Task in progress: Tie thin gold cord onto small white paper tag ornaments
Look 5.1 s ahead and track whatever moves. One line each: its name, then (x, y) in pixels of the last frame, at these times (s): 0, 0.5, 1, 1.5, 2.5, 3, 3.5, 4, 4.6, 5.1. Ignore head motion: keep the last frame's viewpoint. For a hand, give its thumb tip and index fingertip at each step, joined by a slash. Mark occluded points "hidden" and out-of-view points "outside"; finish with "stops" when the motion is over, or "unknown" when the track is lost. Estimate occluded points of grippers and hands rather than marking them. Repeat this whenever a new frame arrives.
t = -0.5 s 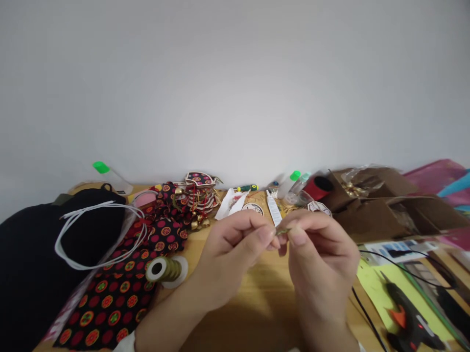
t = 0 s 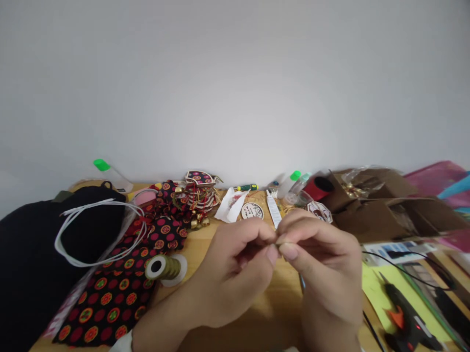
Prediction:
bunch of thin gold cords: (277, 244) (273, 245) (279, 243) (285, 235) (283, 235) (285, 248) (289, 240) (276, 244) (279, 245) (277, 267)
left hand: (277, 244)/(271, 264) (271, 252)/(270, 269) (275, 248)/(284, 261) (273, 244)/(288, 253) (282, 236)/(281, 258) (294, 274)/(279, 280) (296, 286)/(284, 300) (262, 233)/(234, 261) (268, 239)/(249, 268) (282, 260)/(258, 275)
right hand: (276, 245)/(282, 248) (278, 242)/(280, 249) (288, 239)/(292, 245) (285, 241)/(289, 229) (284, 242)/(286, 232) (293, 231)/(288, 230) (289, 238)/(285, 240) (292, 230)/(284, 243) (271, 253)/(276, 246) (279, 267)/(297, 290)

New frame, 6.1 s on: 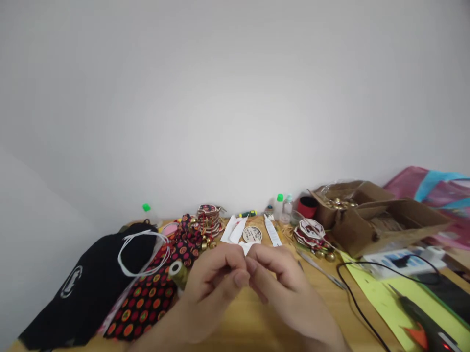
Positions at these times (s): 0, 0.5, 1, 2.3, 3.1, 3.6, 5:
bunch of thin gold cords: (240, 261) (257, 310) (245, 242) (240, 228) (236, 234) (235, 230) (249, 231)
left hand: (243, 272)/(238, 292) (243, 293)/(248, 326) (231, 227)/(236, 244) (232, 217)/(234, 229) (226, 213)/(224, 231) (228, 211)/(227, 227) (248, 233)/(240, 247)
right hand: (242, 261)/(257, 291) (261, 295)/(288, 334) (247, 240)/(259, 259) (241, 236)/(241, 249) (243, 236)/(244, 241) (238, 231)/(245, 247) (256, 231)/(255, 236)

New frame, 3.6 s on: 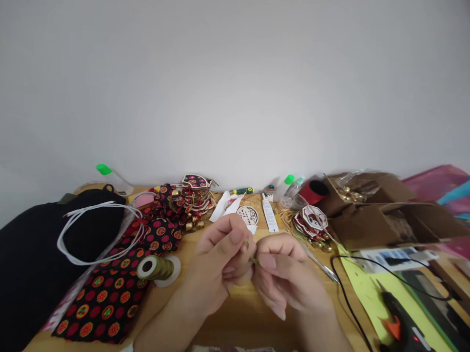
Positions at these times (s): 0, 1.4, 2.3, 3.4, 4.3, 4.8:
bunch of thin gold cords: (253, 260) (269, 251) (255, 253) (247, 279) (231, 283) (238, 272)
left hand: (244, 226)/(238, 254) (269, 255)/(255, 279) (243, 227)/(239, 265) (226, 218)/(222, 259) (220, 216)/(215, 257) (219, 212)/(215, 251)
right hand: (257, 259)/(267, 287) (282, 253)/(283, 267) (259, 263)/(269, 282) (225, 286)/(249, 295) (245, 263)/(256, 301) (245, 265)/(238, 297)

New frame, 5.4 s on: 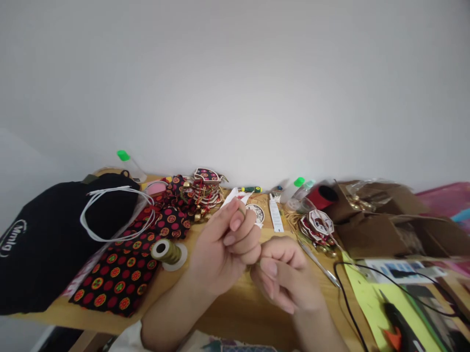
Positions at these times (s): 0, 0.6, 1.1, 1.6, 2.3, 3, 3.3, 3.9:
bunch of thin gold cords: (254, 264) (272, 280) (265, 293) (245, 231) (254, 207) (281, 238) (290, 239) (281, 227)
left hand: (242, 200)/(235, 231) (261, 212)/(244, 241) (257, 218)/(241, 243) (231, 193)/(229, 214) (235, 192)/(238, 223) (283, 229)/(278, 247) (289, 237)/(280, 269) (273, 224)/(263, 261)
right hand: (261, 257)/(265, 291) (288, 280)/(289, 299) unknown

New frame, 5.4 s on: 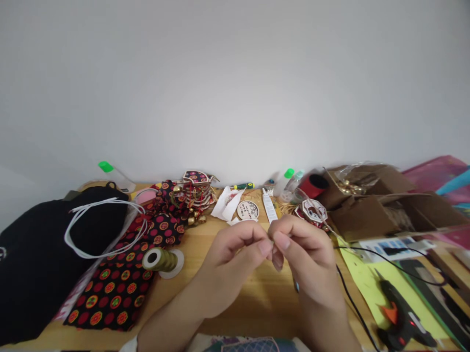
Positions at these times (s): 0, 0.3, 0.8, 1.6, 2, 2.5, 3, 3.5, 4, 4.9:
bunch of thin gold cords: (272, 241) (276, 249) (277, 241) (292, 242) (283, 238) (261, 218) (252, 234) (239, 191) (254, 188) (244, 192)
left hand: (274, 237)/(275, 265) (275, 245)/(265, 263) (271, 238)/(261, 259) (269, 228)/(281, 235) (280, 241)/(282, 248) (260, 222)/(265, 227) (256, 217)/(261, 217) (177, 180)/(169, 185) (159, 176)/(153, 186) (141, 178)/(142, 181)
right hand: (273, 233)/(275, 257) (279, 237)/(279, 260) (291, 224)/(293, 247) (316, 217)/(317, 243) (286, 224)/(287, 245) (274, 213)/(264, 207) (253, 222)/(252, 241) (301, 202)/(300, 221) (352, 192)/(359, 212) (343, 200)/(335, 202)

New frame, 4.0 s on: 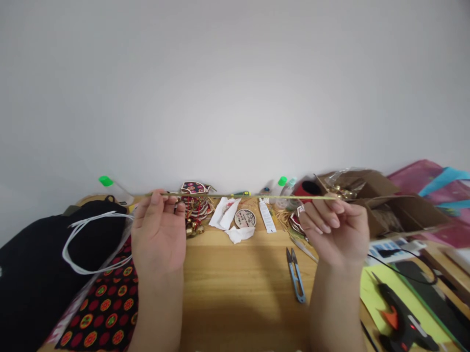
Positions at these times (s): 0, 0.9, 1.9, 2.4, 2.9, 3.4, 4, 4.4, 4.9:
bunch of thin gold cords: (246, 196) (238, 200) (239, 200) (247, 203) (257, 242) (227, 213) (238, 211) (234, 236) (239, 161)
left hand: (160, 188)/(155, 197) (143, 190)/(144, 193) (143, 188)/(141, 193) (199, 202)/(193, 204) (248, 226)/(254, 229) (173, 213)/(174, 218) (209, 215)/(211, 217) (225, 220)/(233, 227) (199, 209)/(205, 217)
right hand: (333, 196)/(340, 214) (327, 204)/(320, 206) (337, 209)/(334, 213) (303, 211)/(300, 210) (253, 233)/(249, 243) (273, 212)/(272, 227) (264, 214)/(259, 209) (229, 225)/(216, 218) (255, 106)/(251, 110)

